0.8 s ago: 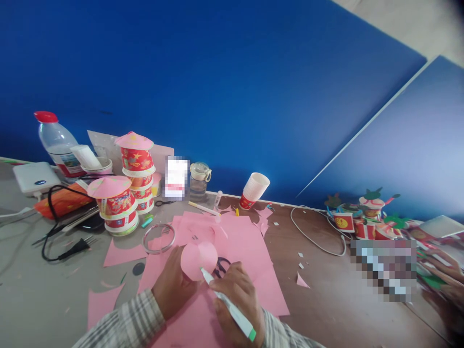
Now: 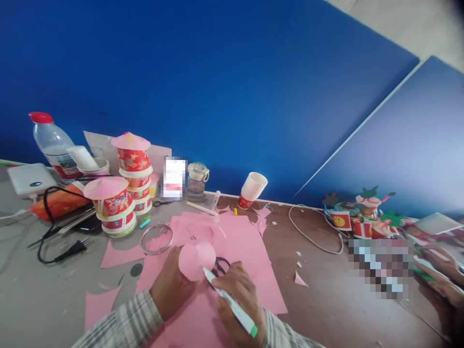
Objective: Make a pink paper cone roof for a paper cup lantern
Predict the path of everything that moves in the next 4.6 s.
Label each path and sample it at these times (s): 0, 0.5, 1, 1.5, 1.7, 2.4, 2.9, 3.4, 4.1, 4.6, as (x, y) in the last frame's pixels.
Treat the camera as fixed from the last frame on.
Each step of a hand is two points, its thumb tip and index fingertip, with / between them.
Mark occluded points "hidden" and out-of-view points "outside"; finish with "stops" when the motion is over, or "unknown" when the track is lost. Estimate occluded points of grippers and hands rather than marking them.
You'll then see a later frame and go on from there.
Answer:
white marker with green end: (231, 304) (235, 301) (227, 298) (226, 301) (235, 303) (231, 305) (233, 290) (235, 303) (232, 282) (236, 281)
left hand: (200, 271)/(200, 256) (202, 271)/(201, 257) (198, 273)/(201, 255) (200, 271)/(201, 259) (201, 272)/(200, 254) (198, 274)/(198, 250) (201, 273)/(200, 249) (198, 273)/(198, 249) (205, 269)/(196, 243) (203, 273)/(195, 243)
right hand: (215, 297)/(212, 287) (219, 295)/(215, 286) (213, 292)/(208, 283) (211, 295)/(206, 286) (220, 295)/(215, 285) (217, 297)/(212, 288) (221, 284)/(216, 276) (221, 296)/(217, 284) (224, 284)/(223, 265) (228, 282)/(227, 264)

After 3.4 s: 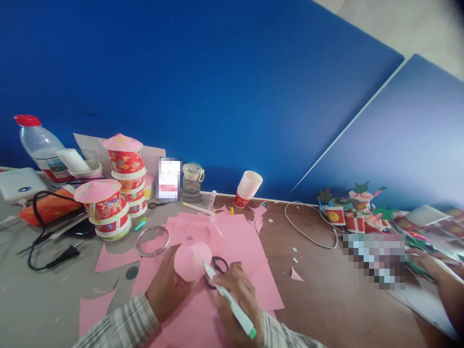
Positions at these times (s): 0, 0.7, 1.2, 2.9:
white marker with green end: (231, 302) (228, 281) (232, 279) (227, 300)
right hand: (217, 295)/(212, 283) (220, 283)/(218, 264) (224, 281)/(223, 263) (220, 307)/(213, 282)

